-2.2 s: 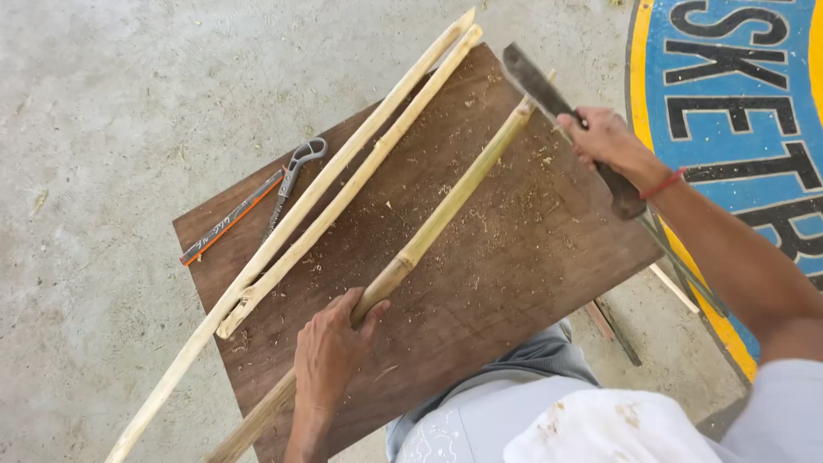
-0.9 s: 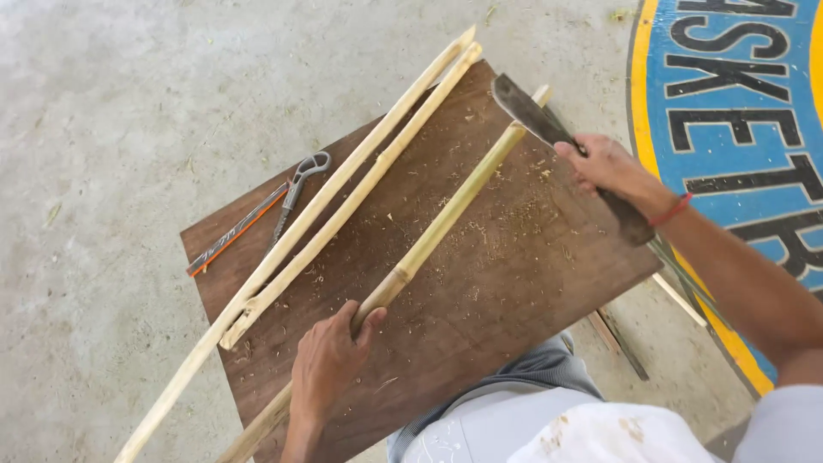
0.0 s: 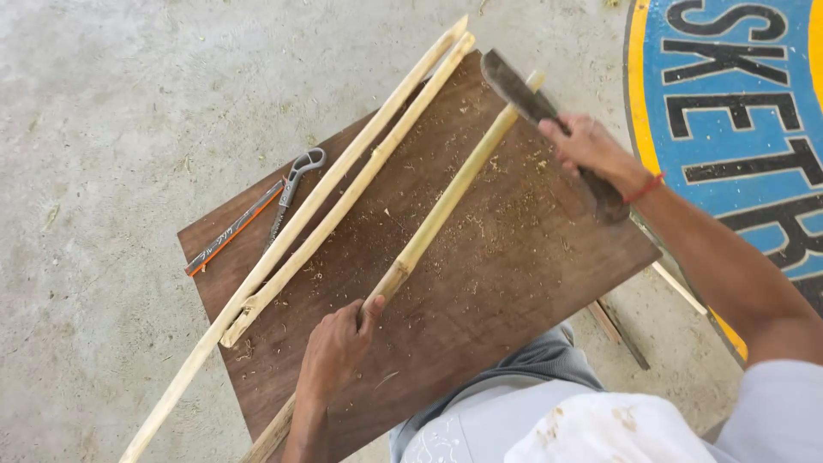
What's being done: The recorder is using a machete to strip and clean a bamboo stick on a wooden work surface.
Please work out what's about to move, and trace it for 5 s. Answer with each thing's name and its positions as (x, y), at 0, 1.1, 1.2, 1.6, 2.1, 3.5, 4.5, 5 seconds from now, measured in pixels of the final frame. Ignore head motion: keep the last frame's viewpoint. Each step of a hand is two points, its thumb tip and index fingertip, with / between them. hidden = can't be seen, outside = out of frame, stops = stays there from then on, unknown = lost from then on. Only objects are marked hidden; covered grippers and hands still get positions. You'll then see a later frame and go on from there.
machete: (553, 126) (556, 140) (542, 157) (565, 133) (557, 140) (568, 143) (550, 150) (544, 149)
greenish bamboo stick: (391, 280) (378, 272) (379, 273) (377, 273) (374, 273) (373, 284) stops
left hand: (376, 297)/(367, 339) (357, 284)/(350, 306) (361, 285)/(354, 307) (352, 287)/(353, 313) (347, 286)/(354, 303) (359, 296)/(360, 318) (370, 300)/(355, 308) (361, 296)/(364, 322)
right hand: (543, 126)/(545, 137) (545, 136)/(550, 148) (527, 154)/(536, 168) (553, 126)/(560, 141) (546, 136)/(553, 151) (554, 136)/(562, 153) (538, 151)/(543, 160) (531, 147)/(540, 158)

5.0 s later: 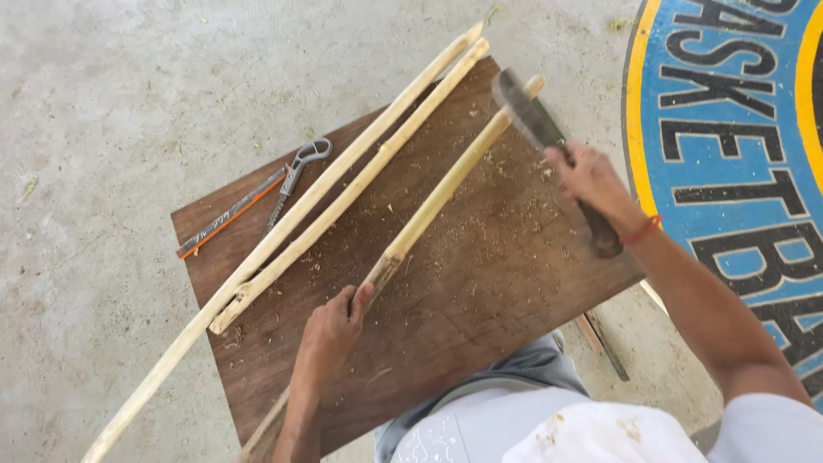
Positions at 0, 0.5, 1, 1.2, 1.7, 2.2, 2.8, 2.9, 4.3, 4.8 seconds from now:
machete: (558, 154) (577, 143) (545, 163) (543, 154) (546, 143) (555, 156) (560, 153) (570, 147) (581, 160) (585, 162)
greenish bamboo stick: (379, 274) (374, 277) (377, 276) (373, 274) (371, 272) (369, 278) (367, 276) (367, 278) (363, 281) (358, 284)
left hand: (366, 286)/(365, 313) (376, 291)/(354, 299) (380, 290)/(363, 293) (379, 293)/(355, 277) (363, 285)/(351, 289) (363, 291)/(357, 295) (372, 300)/(355, 292) (369, 297)/(353, 298) (359, 284)/(350, 305) (359, 288)/(346, 305)
right hand: (546, 152)/(552, 163) (566, 132)/(571, 149) (530, 163)/(529, 169) (530, 152)/(535, 160) (532, 150)/(541, 161) (545, 144)/(554, 161) (553, 144)/(561, 159) (551, 151)/(559, 163) (566, 159)/(578, 170) (573, 166)/(574, 173)

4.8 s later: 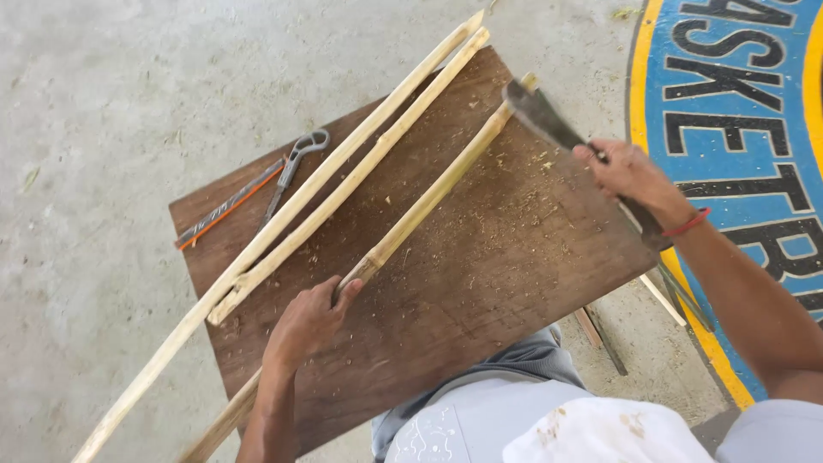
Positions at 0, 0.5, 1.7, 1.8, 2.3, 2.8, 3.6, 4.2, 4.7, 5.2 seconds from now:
machete: (588, 152) (562, 156) (591, 99) (592, 100) (572, 92) (564, 101) (576, 93) (574, 94) (561, 96) (565, 107)
greenish bamboo stick: (356, 277) (361, 276) (378, 303) (379, 312) (373, 315) (380, 318) (391, 319) (386, 318) stops
left hand: (357, 280)/(344, 297) (361, 283)/(346, 314) (368, 315)/(352, 324) (376, 314)/(366, 329) (368, 321)/(366, 344) (374, 316)/(369, 346) (394, 336)/(371, 345) (392, 334)/(367, 345) (394, 331)/(369, 339) (379, 318)/(370, 340)
right hand: (575, 157)/(576, 164) (552, 146)/(561, 163) (577, 101)/(591, 111) (580, 97)/(593, 108) (568, 101)/(577, 105) (558, 109)/(564, 106) (567, 90)/(581, 97) (566, 91)/(581, 102) (557, 100)/(569, 102) (564, 102)/(581, 117)

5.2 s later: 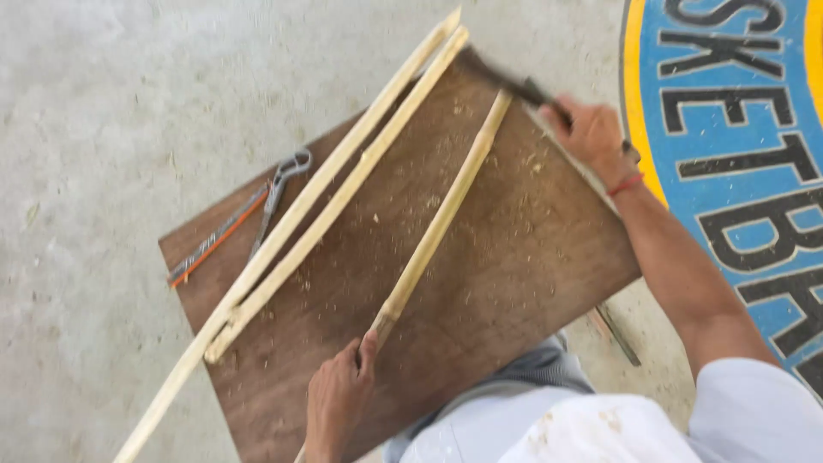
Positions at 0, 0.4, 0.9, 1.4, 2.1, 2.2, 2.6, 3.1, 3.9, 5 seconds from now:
machete: (548, 103) (571, 93) (575, 76) (543, 95) (548, 134) (552, 124) (573, 161) (599, 123) (563, 161) (573, 127)
greenish bamboo stick: (374, 337) (356, 317) (353, 294) (375, 233) (377, 263) (377, 261) (375, 268) (372, 264) (381, 246) (392, 225)
left hand: (370, 336)/(365, 357) (351, 304)/(344, 348) (349, 284)/(341, 333) (387, 251)/(369, 249) (356, 301)/(345, 323) (355, 302)/(347, 319) (356, 300)/(346, 320) (355, 299)/(344, 313) (357, 279)/(347, 297) (342, 316)/(318, 322)
right hand: (546, 97)/(565, 111) (560, 88)/(576, 94) (561, 76)/(578, 86) (528, 91)/(550, 97) (538, 126)/(561, 133) (535, 128)/(553, 130) (551, 161)/(573, 165) (570, 116)/(597, 125) (541, 161)/(559, 158) (547, 128)/(569, 136)

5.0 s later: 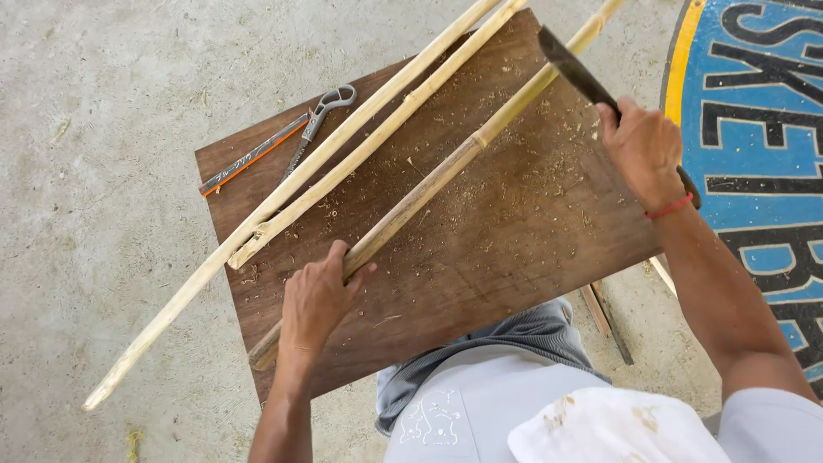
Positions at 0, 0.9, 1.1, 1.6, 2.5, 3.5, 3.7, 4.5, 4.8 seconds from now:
machete: (620, 116) (589, 147) (562, 186) (535, 204) (545, 163) (504, 193) (497, 218) (512, 188) (492, 202)
greenish bamboo stick: (431, 185) (445, 182) (444, 181) (451, 158) (527, 95) (534, 99) (537, 93) (537, 80) (534, 81)
left hand: (370, 265)/(346, 268) (404, 253)/(376, 257) (399, 254)/(375, 267) (394, 220)/(378, 238) (441, 221)/(444, 224) (472, 225)/(475, 225) (477, 223)/(473, 228) (477, 218)/(466, 219) (473, 207)/(462, 208)
right hand: (595, 113)/(614, 125) (568, 143)/(588, 150) (540, 188)/(562, 191) (526, 201)/(550, 206) (529, 170)/(556, 172) (501, 205)/(523, 210) (500, 228)/(525, 234) (502, 196)/(532, 205) (490, 213)/(516, 219)

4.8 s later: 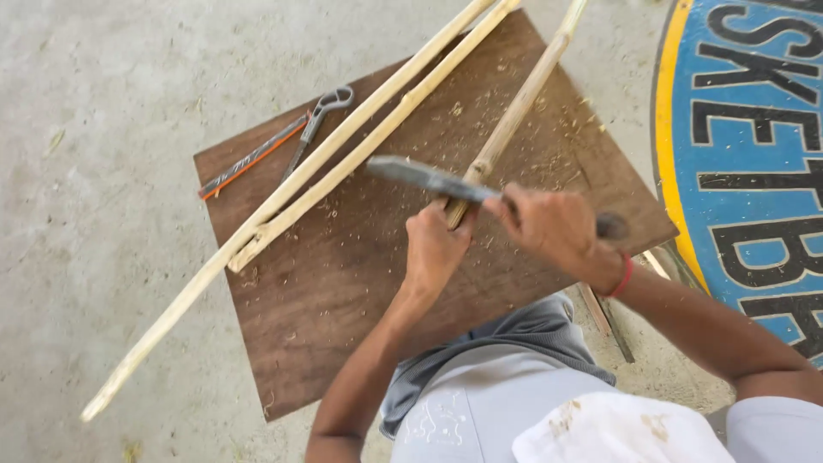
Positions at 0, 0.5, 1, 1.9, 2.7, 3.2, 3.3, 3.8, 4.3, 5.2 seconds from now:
machete: (496, 197) (495, 190) (493, 191) (503, 181) (505, 176) (503, 206) (556, 141) (522, 163) (484, 188) (540, 146)
left hand: (478, 201)/(467, 202) (474, 203)/(461, 187) (477, 207)/(458, 186) (485, 191)/(464, 166) (488, 195)/(467, 168) (480, 202)/(465, 174) (485, 199)/(469, 175) (479, 198)/(463, 166) (471, 193)/(455, 162) (474, 184)/(454, 153)
right hand: (494, 207)/(520, 214) (490, 197)/(515, 198) (494, 197)/(516, 201) (509, 191)/(533, 197) (512, 187)/(538, 192) (514, 219)/(534, 217) (549, 148)/(573, 169) (517, 169)/(544, 180) (496, 198)/(514, 206) (537, 148)/(557, 176)

